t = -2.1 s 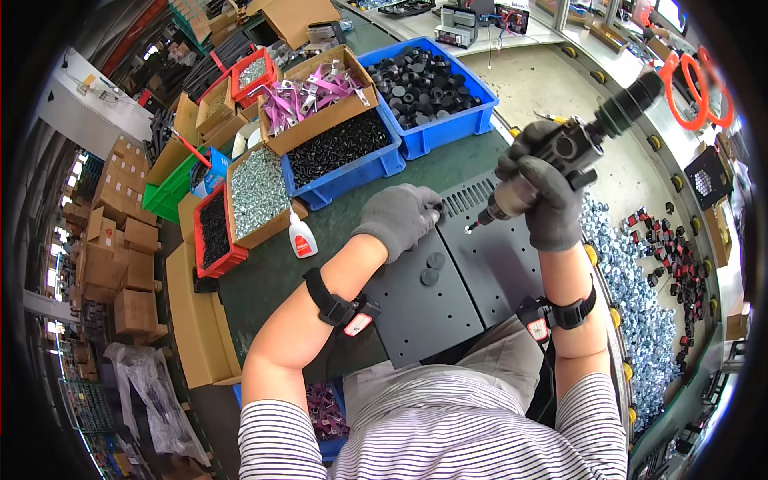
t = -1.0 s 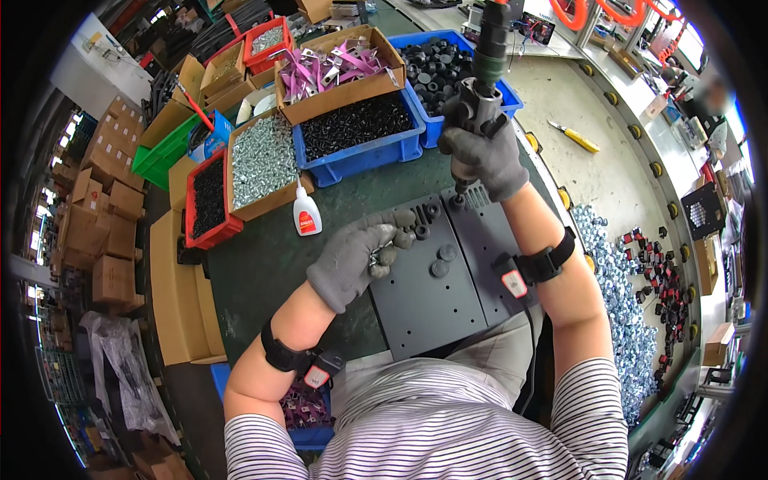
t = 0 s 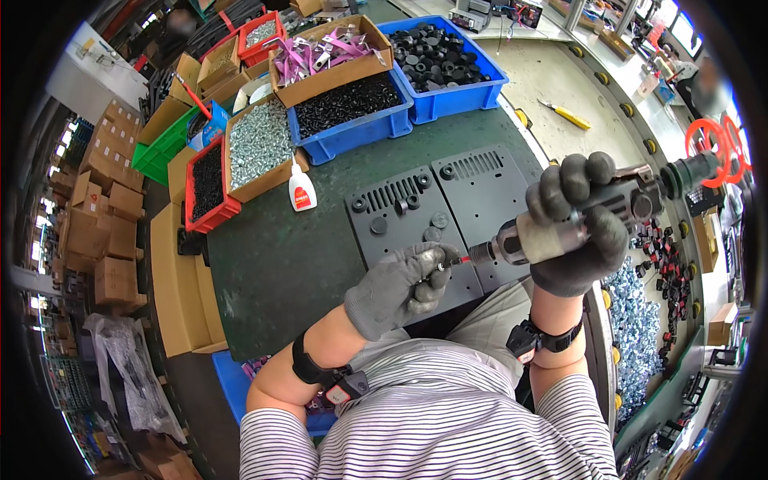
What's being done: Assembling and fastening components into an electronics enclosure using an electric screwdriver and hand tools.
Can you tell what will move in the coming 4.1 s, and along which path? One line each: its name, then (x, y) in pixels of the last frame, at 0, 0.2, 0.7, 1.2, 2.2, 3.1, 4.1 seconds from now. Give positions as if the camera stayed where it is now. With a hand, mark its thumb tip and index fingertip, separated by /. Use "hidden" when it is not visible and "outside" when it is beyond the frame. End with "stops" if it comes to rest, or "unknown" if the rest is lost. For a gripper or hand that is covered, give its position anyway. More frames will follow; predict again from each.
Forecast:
pneumatic screwdriver with orange hose: (588, 216) (603, 210) (618, 207) (591, 108) (536, 85) (589, 249) (640, 273)
round black rubber foot: (439, 221) (438, 215) (435, 203) (495, 164) (503, 156) stops
round black rubber foot: (432, 235) (432, 235) (432, 235) (432, 235) (432, 235) (432, 235) (476, 255)
left hand: (433, 252)/(455, 256) (450, 228)/(444, 222) (439, 210)/(432, 196) (489, 165)/(488, 155) (450, 149)/(458, 153) (419, 244)/(444, 242) (473, 264)/(472, 243)
right hand: (598, 221)/(593, 167) (618, 207)/(612, 156) (613, 204)/(610, 161) (569, 101)/(570, 82) (509, 98)/(510, 85) (578, 262)/(595, 193) (632, 273)/(642, 226)

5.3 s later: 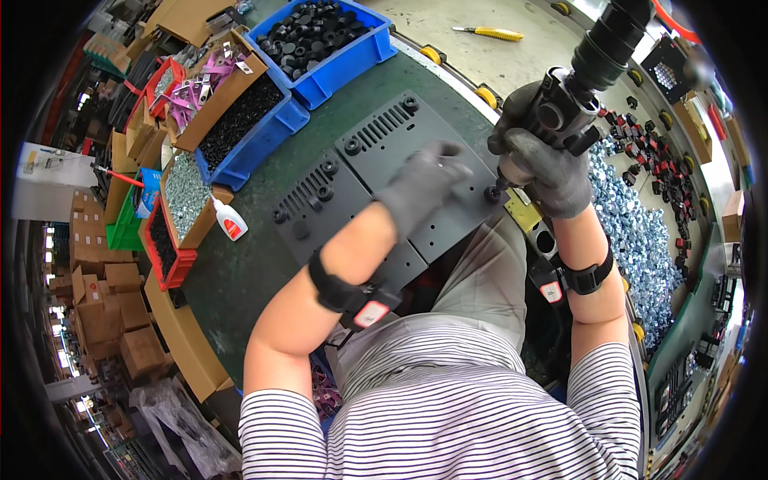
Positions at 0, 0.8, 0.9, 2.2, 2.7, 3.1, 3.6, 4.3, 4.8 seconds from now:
pneumatic screwdriver with orange hose: (554, 118) (515, 267) (509, 273) (585, 214) (554, 228) (488, 203) (467, 175) (446, 226) (447, 220)
round black rubber foot: (324, 193) (324, 193) (324, 193) hidden (419, 252) (428, 245) (427, 239) (423, 247) (423, 247)
left hand: (458, 171)/(459, 159) (358, 241)/(387, 255) (358, 241)/(387, 258) (349, 201)/(335, 181) (422, 258)/(422, 239) (435, 250)/(427, 235) (433, 243)/(425, 230) (344, 233)/(367, 218) (351, 263)/(379, 247)
right hand: (506, 138)/(508, 103) (502, 282)/(525, 143) (496, 293)/(523, 157) (599, 228)/(610, 140) (531, 237)/(547, 157) (431, 230)/(439, 175) (414, 214)/(405, 173) (446, 247)/(436, 131) (483, 248)/(464, 144)

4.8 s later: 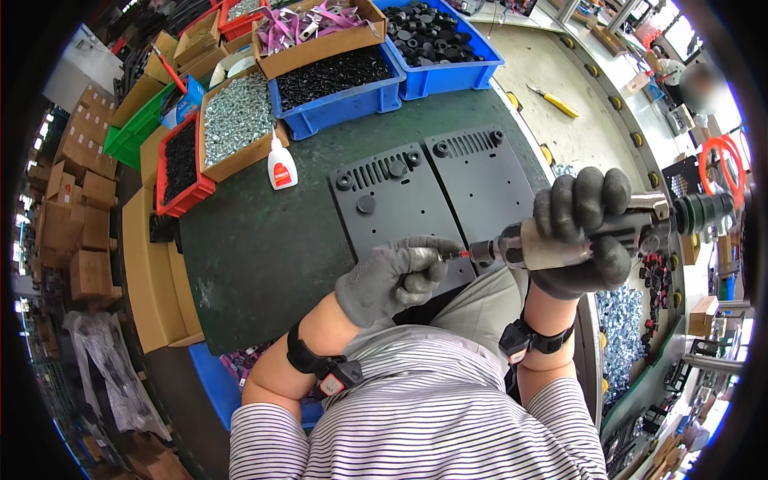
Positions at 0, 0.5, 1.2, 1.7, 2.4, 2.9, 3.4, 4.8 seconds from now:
pneumatic screwdriver with orange hose: (588, 235) (601, 236) (595, 262) (542, 236) (572, 234) (589, 268) (532, 277) (515, 288)
round black rubber foot: (397, 169) (399, 170) (457, 271) stops
round black rubber foot: (366, 204) (366, 204) (366, 204) (366, 204) (366, 204) (366, 204) (366, 204) (383, 299)
handful of small silver screws: hidden hidden hidden hidden (389, 238) (389, 246) (391, 255) hidden
left hand: (428, 252)/(457, 246) (401, 176)/(395, 161) (453, 280)/(456, 258) (462, 283)/(444, 271) (402, 205)/(418, 205) (380, 229)/(397, 229) (376, 250)/(399, 248) (390, 307)/(390, 280)
right hand: (606, 259)/(617, 196) (619, 234)/(614, 186) (562, 270)/(578, 217) (484, 249)/(491, 226) (515, 247)/(523, 195) (567, 286)/(585, 200) (512, 292)/(543, 206) (469, 306)/(483, 234)

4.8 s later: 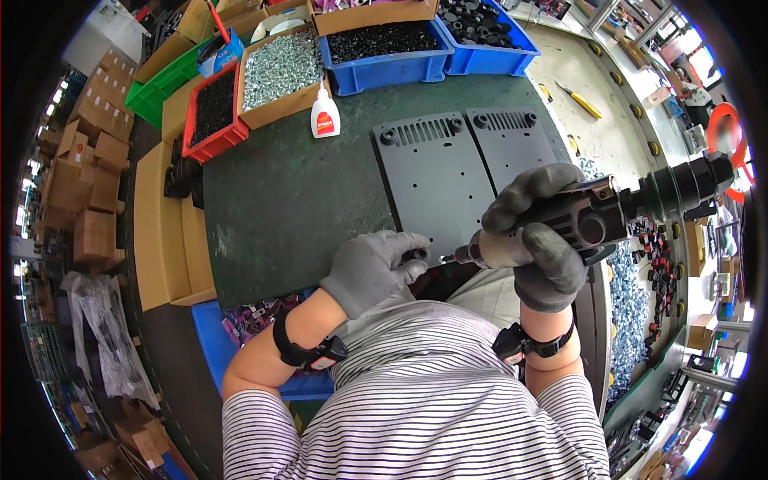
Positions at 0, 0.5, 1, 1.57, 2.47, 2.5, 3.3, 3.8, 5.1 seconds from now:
pneumatic screwdriver with orange hose: (570, 223) (496, 195) (474, 195) (546, 210) (448, 236) (448, 236) (444, 239) (445, 237) (505, 313)
left hand: (422, 266)/(424, 239) (432, 271)/(413, 258) (431, 267)/(419, 250) (479, 273)/(459, 213) (260, 29)/(267, 45) (257, 31)/(265, 43) (215, 121)/(216, 114) (200, 113)/(207, 115) (421, 203)/(441, 203)
right hand: (530, 236)/(540, 175) (434, 221)/(439, 190) (420, 227)/(424, 192) (626, 184)/(490, 152) (431, 255)/(429, 237) (431, 257)/(430, 237) (432, 261)/(431, 238) (434, 259)/(433, 239) (495, 356)/(485, 302)

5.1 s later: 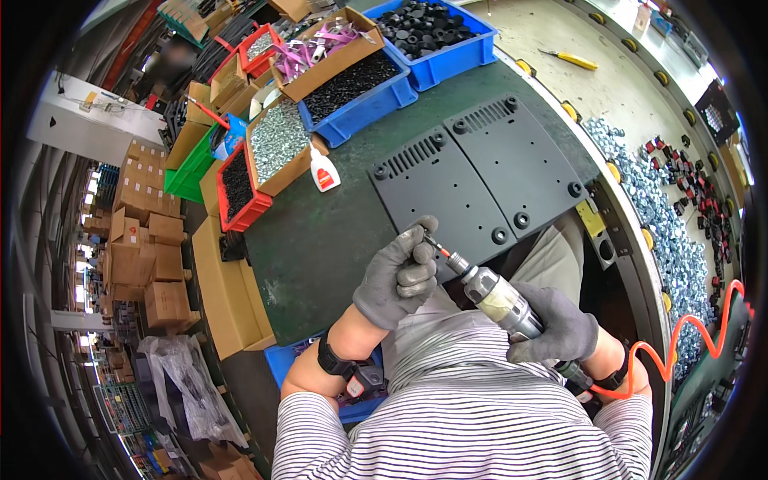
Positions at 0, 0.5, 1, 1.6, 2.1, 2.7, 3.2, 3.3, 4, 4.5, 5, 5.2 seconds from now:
pneumatic screwdriver with orange hose: (516, 314) (572, 307) (590, 302) (580, 302) (578, 294) (560, 294) (483, 288) (481, 288) (542, 283) (634, 268) (593, 256) (585, 251)
dark gray vented enclosure panel: (440, 200) (440, 200) (440, 200) (440, 200) (440, 200) (440, 200) (440, 200) (440, 200) (437, 211) (421, 158) stops
small black screw: (427, 236) (466, 231) (488, 232) (522, 244) (520, 241) (475, 237) (419, 239) (417, 242) (436, 200) (501, 191) (464, 193) hidden
left hand: (410, 229)/(428, 223) (448, 223)/(468, 217) (440, 217)/(461, 211) (432, 224)/(448, 202) (433, 218)/(450, 204) (416, 222)/(443, 218) (404, 228)/(427, 231) (405, 231)/(425, 233) (445, 304)/(433, 291) (446, 205)/(415, 193) stops
right hand: (508, 360)/(497, 306) (527, 360)/(516, 302) (546, 367)/(543, 301) (551, 355)/(551, 309) (547, 347)/(552, 299) (542, 364)/(530, 307) (503, 358)/(486, 308) (504, 357)/(486, 307) (525, 342)/(503, 282) (584, 352)/(559, 290) (541, 345)/(529, 287) (534, 343)/(522, 282)

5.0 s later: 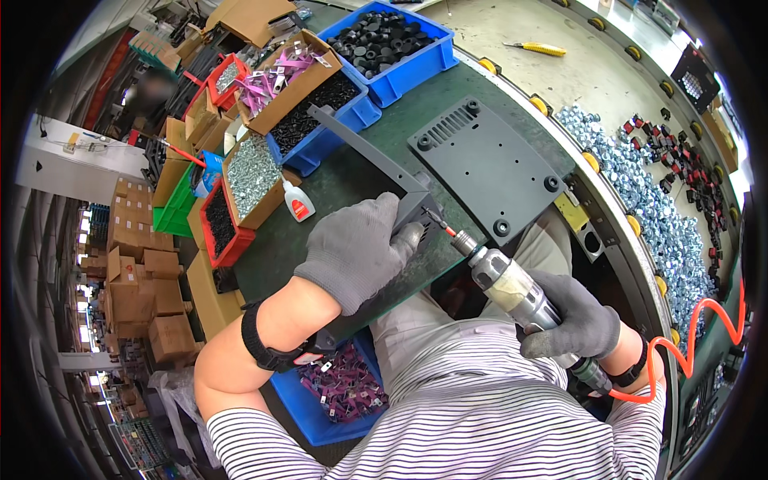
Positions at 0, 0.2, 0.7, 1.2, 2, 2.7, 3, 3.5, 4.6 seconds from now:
pneumatic screwdriver with orange hose: (528, 305) (520, 301) (536, 304) (635, 294) (633, 226) stops
dark gray vented enclosure panel: (390, 182) (389, 181) (386, 183) (374, 194) (385, 218) (384, 222) (388, 206) (381, 204) (376, 193)
dark gray vented enclosure panel: (486, 168) (486, 168) (486, 168) (486, 168) (485, 173) (480, 164) (463, 147) stops
green pallet carrying electronic assemblies: hidden hidden hidden hidden hidden hidden (734, 259) (705, 226) (634, 147)
left hand: (414, 229)/(385, 220) (414, 227)/(386, 218) (408, 237)/(388, 202) (369, 320)/(357, 288) (324, 303)/(293, 292) (383, 297)/(374, 283) (405, 284)/(397, 277) (396, 284)/(380, 266) (385, 281)/(362, 259)
right hand: (521, 357)/(507, 298) (513, 356)/(499, 295) (529, 356)/(521, 289) (615, 283)/(611, 290) (506, 261)/(497, 255) (540, 225)/(549, 204) (530, 189)/(530, 156) (656, 217)/(654, 205) (684, 267)/(678, 284)

